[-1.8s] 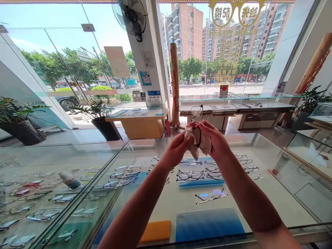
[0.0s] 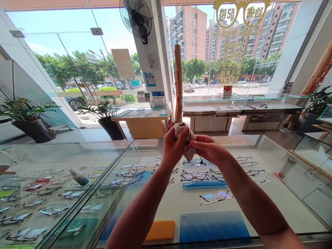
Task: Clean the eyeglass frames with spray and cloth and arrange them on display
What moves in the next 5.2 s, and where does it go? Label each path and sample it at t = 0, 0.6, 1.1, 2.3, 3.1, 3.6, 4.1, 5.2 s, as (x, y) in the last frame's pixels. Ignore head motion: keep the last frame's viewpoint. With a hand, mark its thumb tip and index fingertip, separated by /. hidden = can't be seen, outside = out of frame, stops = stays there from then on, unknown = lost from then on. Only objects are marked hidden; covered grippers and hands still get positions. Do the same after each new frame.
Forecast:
black thin-rimmed eyeglasses: (190, 142) (201, 132) (189, 136) (202, 139) (189, 121) (193, 120) stops
beige cleaning cloth: (184, 137) (166, 133) (181, 134) (181, 140) (164, 135) (167, 132) stops
left hand: (188, 128)/(188, 132) (163, 116)/(167, 126) (173, 118)/(185, 121) (200, 145)/(192, 122) (181, 126)/(162, 115) (181, 127)/(169, 113) (184, 127)/(167, 114) (181, 127)/(166, 111)
right hand: (191, 142)/(188, 143) (203, 131)/(203, 135) (187, 142)/(187, 147) (205, 136)/(207, 144) (203, 133)/(213, 118) (209, 130)/(218, 113) (205, 129)/(212, 114) (204, 131)/(215, 115)

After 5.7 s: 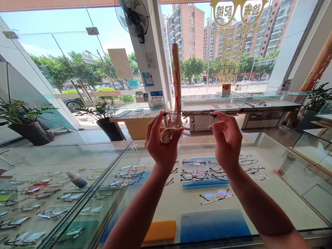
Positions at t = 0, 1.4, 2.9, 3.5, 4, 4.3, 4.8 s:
black thin-rimmed eyeglasses: (190, 119) (192, 121) (167, 149) (148, 148) (160, 153) (170, 157) (170, 157)
beige cleaning cloth: (167, 135) (170, 135) outside (28, 248) outside hidden hidden
left hand: (180, 127)/(164, 113) (182, 127)/(168, 116) (88, 204)/(82, 199) (84, 198)/(73, 192) (90, 192)/(83, 187) (160, 183)/(155, 174) (188, 194)/(180, 178)
right hand: (214, 124)/(213, 115) (221, 119)/(215, 117) (163, 157)/(164, 156) (140, 162)/(142, 159) (149, 169)/(152, 168) (279, 207)/(276, 206) (282, 241)/(283, 246)

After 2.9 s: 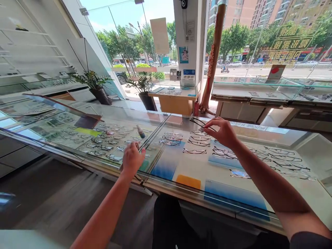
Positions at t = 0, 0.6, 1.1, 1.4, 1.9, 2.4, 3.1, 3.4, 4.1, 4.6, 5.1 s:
black thin-rimmed eyeglasses: (202, 124) (181, 121) (193, 127) (202, 132) stops
beige cleaning cloth: (124, 163) (120, 160) (120, 160) hidden hidden hidden (134, 155) stops
wide white counter drawer: (213, 211) (213, 211) (213, 211) (213, 211) (213, 211) (243, 216) (239, 219) (238, 215) (237, 223) (237, 237) outside
eyeglasses with blue-tinted lenses: (240, 174) (240, 174) (240, 174) (240, 174) (240, 174) (240, 174) (240, 174) (240, 174) (240, 174) (240, 174) (247, 175)
left hand: (144, 148)/(140, 144) (141, 144)/(135, 138) (145, 141)/(141, 137) (198, 148)/(193, 141) (216, 164)/(209, 150) (213, 161)/(206, 151) (231, 213)/(228, 215) (232, 208)/(228, 208) (234, 228)/(228, 221) outside/(230, 248) outside
right hand: (202, 129)/(203, 129) (175, 131)/(177, 129) (187, 136)/(188, 137) (314, 202)/(311, 200) (295, 232)/(294, 235) (285, 222)/(279, 220) (286, 223)/(280, 222) (284, 224)/(283, 226) outside (275, 190)/(268, 184) (249, 176)/(248, 179)

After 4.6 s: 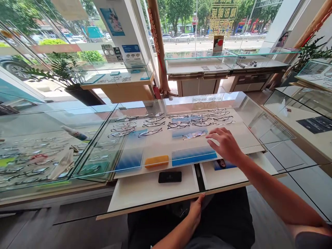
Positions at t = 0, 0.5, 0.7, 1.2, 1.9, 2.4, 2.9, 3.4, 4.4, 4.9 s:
eyeglasses with blue-tinted lenses: (195, 135) (192, 137) (195, 177) (194, 156) stops
pale thin-framed eyeglasses: hidden hidden hidden hidden hidden (224, 117) (227, 122) (228, 166) (224, 145) (223, 145)
left hand: (204, 193)/(200, 191) (217, 229)/(213, 222) (203, 245)/(207, 242) (180, 223)/(179, 220) (182, 189)/(176, 188) (170, 142)/(165, 149) stops
right hand: (209, 139)/(206, 137) (196, 138)/(196, 140) (202, 172)/(202, 174) (197, 155)/(197, 157) (205, 172)/(207, 174) (227, 121)/(225, 120) (232, 122)/(231, 123) (235, 165)/(233, 166) (224, 157)/(225, 155) (227, 123)/(228, 123)

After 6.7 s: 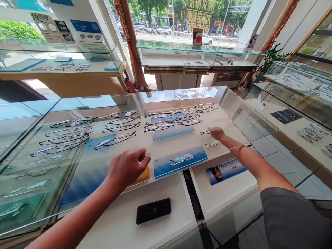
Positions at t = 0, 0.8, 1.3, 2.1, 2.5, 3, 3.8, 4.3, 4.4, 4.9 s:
thin metal eyeglasses bunch: (206, 109) (206, 109) (206, 109) (202, 108) (217, 120) (218, 160) (196, 116) (196, 118) stops
left hand: (149, 154)/(139, 164) (150, 153)/(140, 163) (151, 152)/(141, 163) (149, 152)/(141, 162) (150, 151)/(142, 161) (150, 151)/(143, 161) (144, 156)/(133, 167) stops
right hand: (210, 136)/(210, 132) (205, 169)/(215, 170) (214, 111)/(212, 109) (208, 107)/(204, 106) (224, 122)/(216, 118) (224, 158)/(218, 159) (197, 120)/(197, 117) (198, 122)/(197, 119) (198, 123)/(197, 120) (200, 124)/(199, 120)

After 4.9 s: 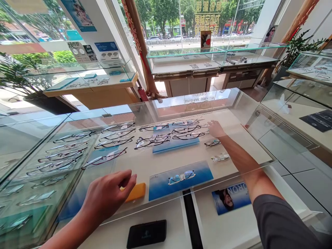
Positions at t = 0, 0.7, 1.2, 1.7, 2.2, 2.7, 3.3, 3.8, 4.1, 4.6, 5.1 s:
dark-rimmed eyeglasses bunch: (187, 133) (187, 133) (187, 133) (187, 133) (187, 133) (187, 133) (192, 129) (232, 169) (235, 215) (197, 152) (196, 151)
left hand: (136, 176)/(122, 189) (135, 176)/(122, 189) (135, 176)/(122, 189) (136, 176)/(123, 187) (139, 172)/(129, 184) (160, 157)/(158, 160) (190, 132)/(189, 133) (226, 175)/(220, 175) (228, 223)/(226, 223) (192, 153)/(193, 156) (194, 152)/(192, 155)
right hand: (207, 132)/(206, 127) (207, 130)/(206, 125) (209, 131)/(207, 128) (209, 131)/(209, 129) (220, 221)/(224, 205) (250, 134)/(261, 128) stops

